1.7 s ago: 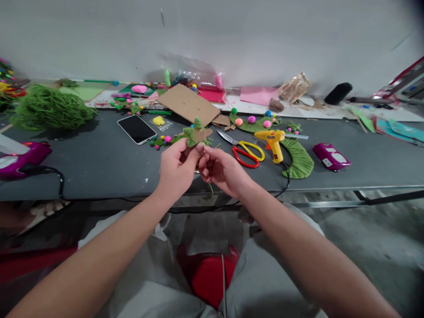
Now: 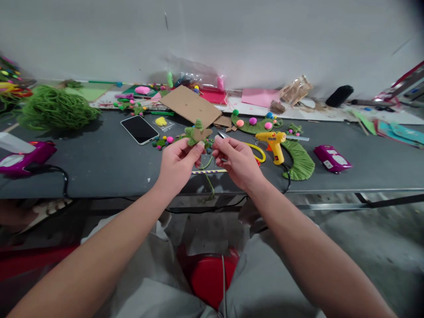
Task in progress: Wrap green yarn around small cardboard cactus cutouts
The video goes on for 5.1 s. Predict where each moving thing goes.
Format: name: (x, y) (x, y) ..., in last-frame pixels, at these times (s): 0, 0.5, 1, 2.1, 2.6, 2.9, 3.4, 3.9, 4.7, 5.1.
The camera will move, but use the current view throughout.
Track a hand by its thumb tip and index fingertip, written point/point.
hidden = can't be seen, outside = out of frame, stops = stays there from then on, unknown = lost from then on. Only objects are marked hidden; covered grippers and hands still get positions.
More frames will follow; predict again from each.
small cardboard star cutout wrapped in green yarn: (197, 134) (204, 140) (205, 139) (204, 138) (205, 140) (205, 140) (205, 139) (205, 140) (206, 142) (208, 143)
left hand: (206, 144)/(203, 154) (209, 150)/(206, 159) (210, 150)/(206, 159) (209, 148)/(204, 159) (212, 150)/(204, 161) (211, 150)/(204, 162) (213, 150)/(203, 163) (213, 150)/(205, 162) (214, 153)/(205, 163) (212, 154)/(206, 162)
right hand: (215, 138)/(217, 150) (209, 144)/(213, 151) (212, 143)/(212, 152) (215, 144)/(215, 150) (210, 145)/(212, 155) (211, 145)/(213, 155) (211, 144)/(214, 156) (211, 145)/(213, 156) (211, 149)/(214, 158) (211, 150)/(213, 163)

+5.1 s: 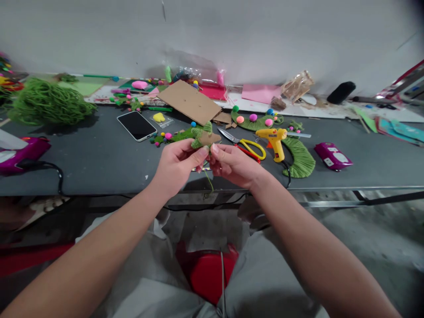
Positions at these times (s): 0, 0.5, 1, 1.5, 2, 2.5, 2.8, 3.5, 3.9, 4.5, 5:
small cardboard star cutout wrapped in green yarn: (207, 139) (210, 144) (212, 147) (203, 143) (203, 144) (206, 117) (209, 111) (205, 115) (205, 115) (207, 112) (204, 109)
left hand: (211, 151)/(205, 159) (211, 159)/(203, 167) (214, 165)/(209, 166) (207, 157)/(198, 165) (210, 158)/(200, 165) (218, 130)/(208, 138) (217, 117)/(211, 124) (210, 125)/(204, 129) (209, 125)/(205, 127) (206, 124)/(211, 117) (201, 120)/(203, 115)
right hand: (210, 146)/(213, 160) (215, 151)/(212, 177) (218, 156)/(217, 179) (207, 151)/(224, 166) (206, 153)/(225, 165) (211, 123)/(216, 140) (212, 113)/(218, 130) (207, 120)/(211, 129) (207, 121)/(208, 131) (213, 116)/(210, 138) (224, 113)/(211, 132)

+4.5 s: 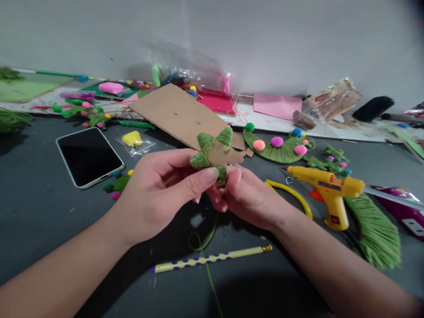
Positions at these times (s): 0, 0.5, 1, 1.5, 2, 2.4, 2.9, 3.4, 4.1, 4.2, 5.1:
small cardboard star cutout wrapped in green yarn: (217, 153) (211, 146) (200, 139) (205, 144) (206, 147) (212, 155) (214, 158) (216, 160) (201, 156) (204, 153) (185, 140)
scissors with red and yellow handles: (278, 185) (278, 185) (278, 185) (278, 185) (278, 185) (278, 185) (278, 185) (278, 185) (260, 188) (260, 187) (255, 177)
left hand: (214, 178)/(232, 171) (205, 171)/(210, 163) (199, 166)/(200, 156) (201, 168)/(201, 166) (210, 165)/(207, 172) (218, 170)/(216, 172) (218, 174)/(215, 177) (212, 170)/(214, 152) (200, 154)/(199, 160) (201, 154)/(201, 157) (189, 142)/(186, 139)
right hand: (236, 168)/(221, 200) (271, 169)/(225, 190) (254, 189)/(233, 202) (217, 174)/(227, 182) (223, 161)/(221, 174) (244, 141)/(248, 175) (235, 150)/(220, 163) (223, 161)/(223, 167) (273, 193)/(281, 202) (277, 203)/(288, 208) (267, 199)/(271, 188)

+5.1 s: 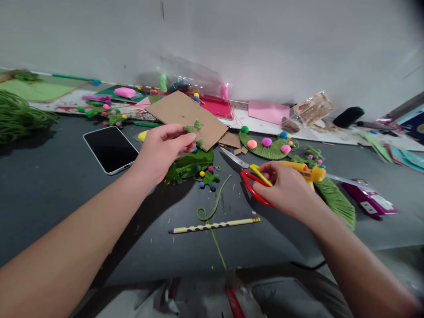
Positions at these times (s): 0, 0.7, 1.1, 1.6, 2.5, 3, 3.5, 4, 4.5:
small cardboard star cutout wrapped in green yarn: (195, 136) (206, 141) (206, 145) (204, 146) (208, 145) (208, 142) stops
left hand: (199, 138)/(196, 135) (203, 143)/(199, 137) (205, 146)/(201, 139) (201, 147)/(201, 139) (203, 146)/(203, 135) (207, 153)/(204, 135) (212, 157)/(202, 140) stops
right hand: (257, 184)/(261, 177) (250, 177)/(260, 165) (249, 181)/(255, 170) (251, 180)/(254, 170) (245, 175)/(258, 167) (244, 184)/(252, 173) (244, 186)/(250, 175) (243, 185)/(250, 176) (247, 183)/(249, 175)

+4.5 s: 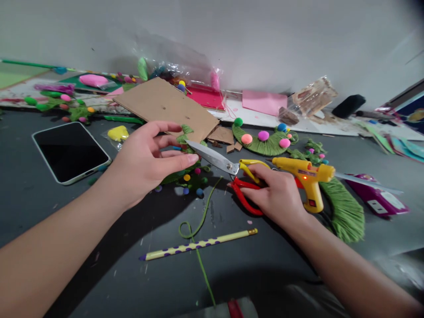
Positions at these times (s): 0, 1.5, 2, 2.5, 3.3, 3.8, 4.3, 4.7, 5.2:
small cardboard star cutout wrapped in green yarn: (185, 138) (192, 146) (193, 143) (193, 144) (193, 145) (194, 146) (192, 142) (192, 144) (185, 139)
scissors with red and yellow handles: (235, 170) (241, 166) (239, 169) (239, 168) (241, 168) (246, 163) (247, 161) (246, 162) (236, 169)
left hand: (198, 159)/(184, 131) (193, 145)/(191, 141) (192, 147)/(190, 140) (191, 148)/(190, 139) (190, 148)/(190, 140) (195, 144)/(193, 137) (191, 148)/(190, 129) (197, 154)/(195, 138) (183, 141)/(179, 129)
right hand: (241, 186)/(243, 176) (232, 185)/(247, 180) (232, 190)/(245, 180) (232, 189)/(247, 183) (233, 191)/(248, 181) (235, 185)/(250, 178) (235, 182)/(251, 177) (234, 184)/(251, 178) (238, 188)/(245, 175)

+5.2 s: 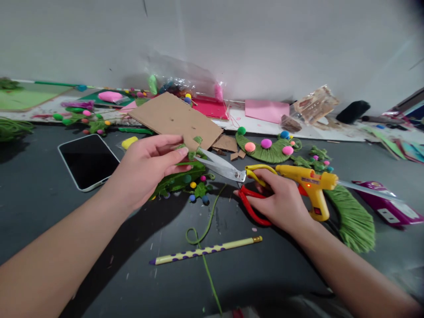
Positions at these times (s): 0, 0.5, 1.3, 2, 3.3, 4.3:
scissors with red and yellow handles: (240, 177) (240, 176) (239, 177) (243, 175) (240, 176) (250, 170)

